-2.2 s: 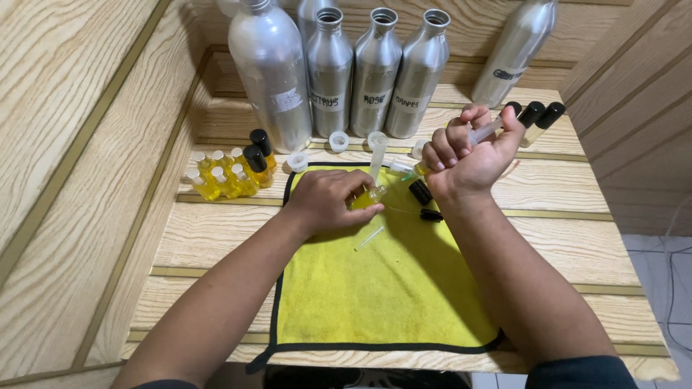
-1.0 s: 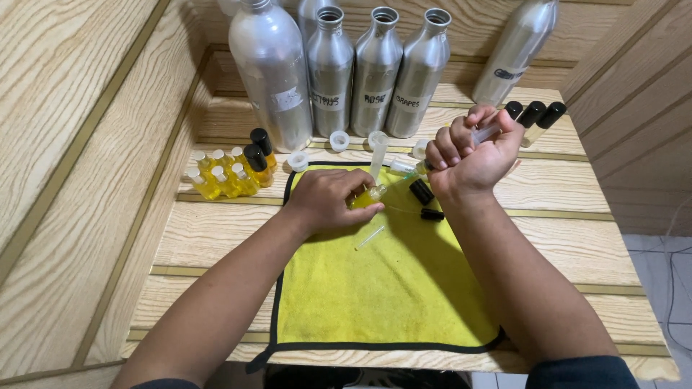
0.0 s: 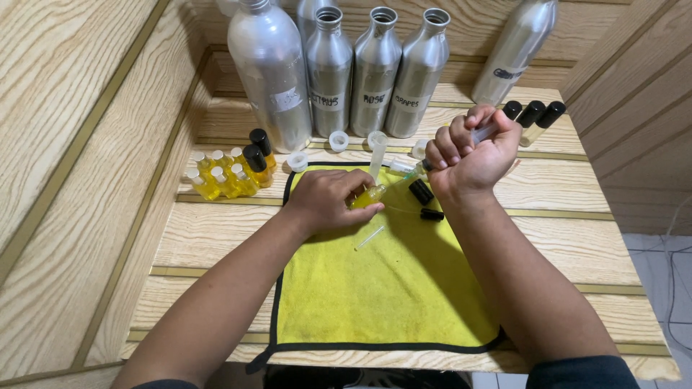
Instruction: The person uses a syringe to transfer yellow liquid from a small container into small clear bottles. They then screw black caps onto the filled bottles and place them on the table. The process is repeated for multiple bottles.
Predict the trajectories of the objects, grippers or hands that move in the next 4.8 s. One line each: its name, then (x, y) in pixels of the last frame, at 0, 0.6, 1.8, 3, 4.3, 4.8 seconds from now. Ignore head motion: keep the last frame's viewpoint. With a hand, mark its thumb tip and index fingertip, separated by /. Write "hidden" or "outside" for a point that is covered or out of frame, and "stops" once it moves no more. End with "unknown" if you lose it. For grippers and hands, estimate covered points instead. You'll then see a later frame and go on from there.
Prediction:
syringe with green needle: (458, 147) (459, 147) (459, 145) (488, 125) (402, 240) (404, 236)
right hand: (499, 113)/(476, 122) (501, 109)/(477, 118) (499, 110)/(481, 115) (553, 96)/(515, 91) (410, 217)/(413, 214) (425, 224)/(429, 210)

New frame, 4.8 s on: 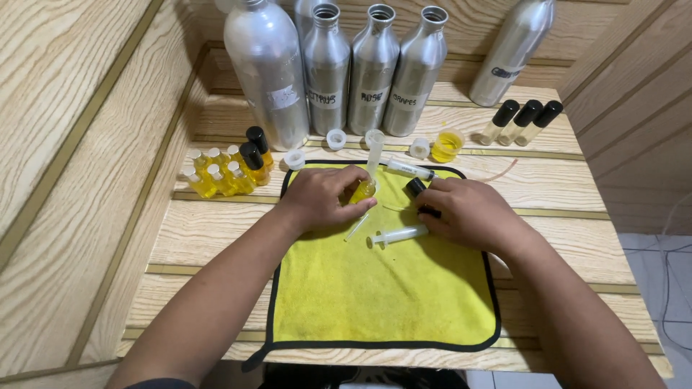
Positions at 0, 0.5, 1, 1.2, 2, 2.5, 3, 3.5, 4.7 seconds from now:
black spray nozzle with dip tube: (429, 212) (427, 208) (428, 203) (426, 202) (416, 197) (401, 193) (393, 196) stops
right hand: (422, 221)/(425, 208) (419, 218)/(423, 208) (415, 202)/(415, 195) (412, 200)/(412, 196) (404, 198)/(404, 190) (402, 201)/(400, 188) (395, 199)/(387, 188) (396, 197)/(394, 181) (390, 207)/(392, 180)

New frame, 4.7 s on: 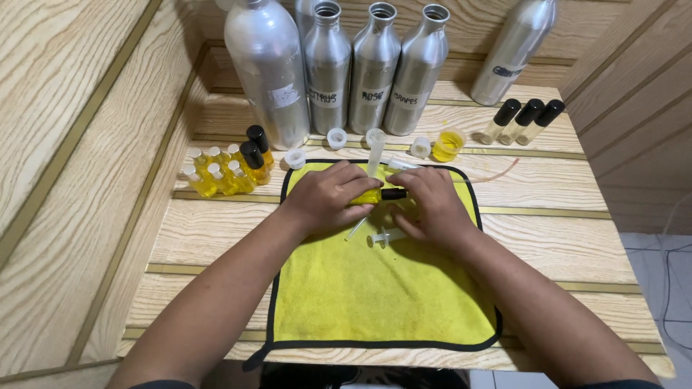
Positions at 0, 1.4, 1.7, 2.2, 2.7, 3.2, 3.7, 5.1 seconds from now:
small glass bottle of yellow liquid: (364, 197) (369, 197) (368, 199) (378, 195) (378, 195) (466, 163) (479, 183) (479, 185)
black spray nozzle with dip tube: (394, 194) (393, 191) (396, 193) (407, 184) (407, 183) (493, 143) (505, 164) (500, 168)
left hand: (372, 205)/(375, 186) (379, 205)/(380, 184) (378, 207)/(380, 186) (379, 209)/(383, 183) (380, 206)/(384, 185) (361, 188)/(345, 194) (358, 192)/(347, 193) (360, 195)/(346, 195)
right hand: (391, 207)/(392, 180) (390, 204)/(388, 181) (388, 201)/(391, 185) (400, 188)/(409, 185) (400, 189)/(396, 173) (504, 145)/(484, 145) (531, 146)/(491, 154) (518, 149)/(488, 155)

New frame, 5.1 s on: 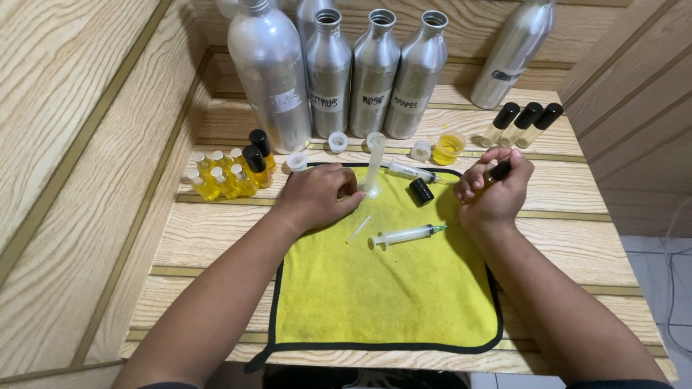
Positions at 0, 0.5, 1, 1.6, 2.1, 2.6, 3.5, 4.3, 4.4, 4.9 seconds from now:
clear plastic graduated cylinder: (374, 165) (374, 165) (374, 165) (374, 165) (374, 165) (375, 165) (367, 150) stops
left hand: (361, 198)/(348, 197) (361, 198)/(348, 198) (361, 198)/(347, 199) (359, 200)/(346, 199) (366, 203)/(355, 201) (368, 204)/(363, 201) (365, 201)/(365, 181) stops

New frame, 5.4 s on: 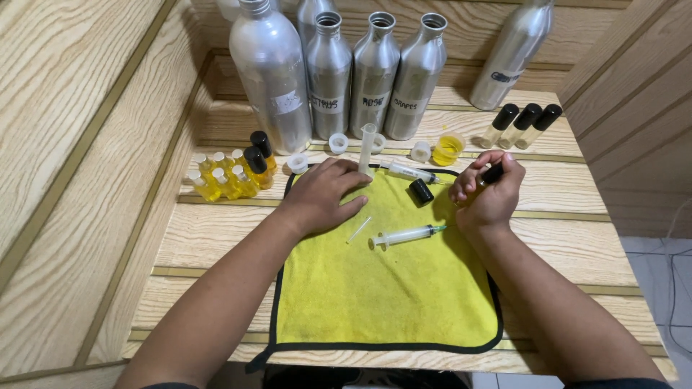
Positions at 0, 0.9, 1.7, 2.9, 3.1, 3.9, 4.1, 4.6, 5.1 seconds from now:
small glass bottle of yellow liquid: (472, 190) (475, 188) (427, 192) (358, 191) (358, 190) (362, 191) stops
black spray nozzle with dip tube: (491, 174) (491, 174) (419, 183) (391, 185) (388, 186) hidden hidden hidden hidden
black bottle cap: (421, 192) (421, 192) hidden (418, 185) (410, 187) (398, 188) stops
right hand: (510, 156)/(479, 161) (508, 156)/(481, 163) (413, 194)/(413, 170) (412, 193)/(415, 173) (410, 195)/(407, 176) (407, 195)/(402, 181) (406, 195)/(401, 183) stops

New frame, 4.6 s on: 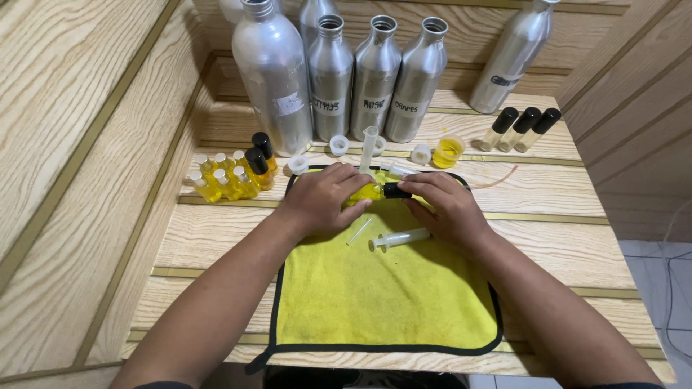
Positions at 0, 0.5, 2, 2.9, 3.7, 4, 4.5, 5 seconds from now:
small glass bottle of yellow liquid: (365, 192) (366, 194) (256, 170) hidden (286, 171) stops
black bottle cap: (398, 190) (396, 192) (266, 158) hidden (282, 150) stops
clear plastic graduated cylinder: (369, 151) (369, 151) (369, 151) (369, 151) (352, 156) (375, 162) stops
syringe with long thin tube: (402, 172) (402, 172) (402, 172) (402, 172) (389, 171) (391, 167) (507, 67) (522, 65)
left hand: (370, 203)/(369, 182) (371, 203)/(372, 183) (286, 171)/(284, 144) (312, 166)/(306, 160) (367, 184)/(341, 143) (381, 180)/(371, 173) (384, 182)/(376, 184) (383, 182)/(374, 186)
right hand: (405, 196)/(400, 186) (404, 195)/(397, 183) (404, 195)/(402, 172) (435, 166)/(438, 150) (394, 170)/(394, 156) (384, 174)/(388, 170) (533, 30)/(513, 34) (570, 29)/outside

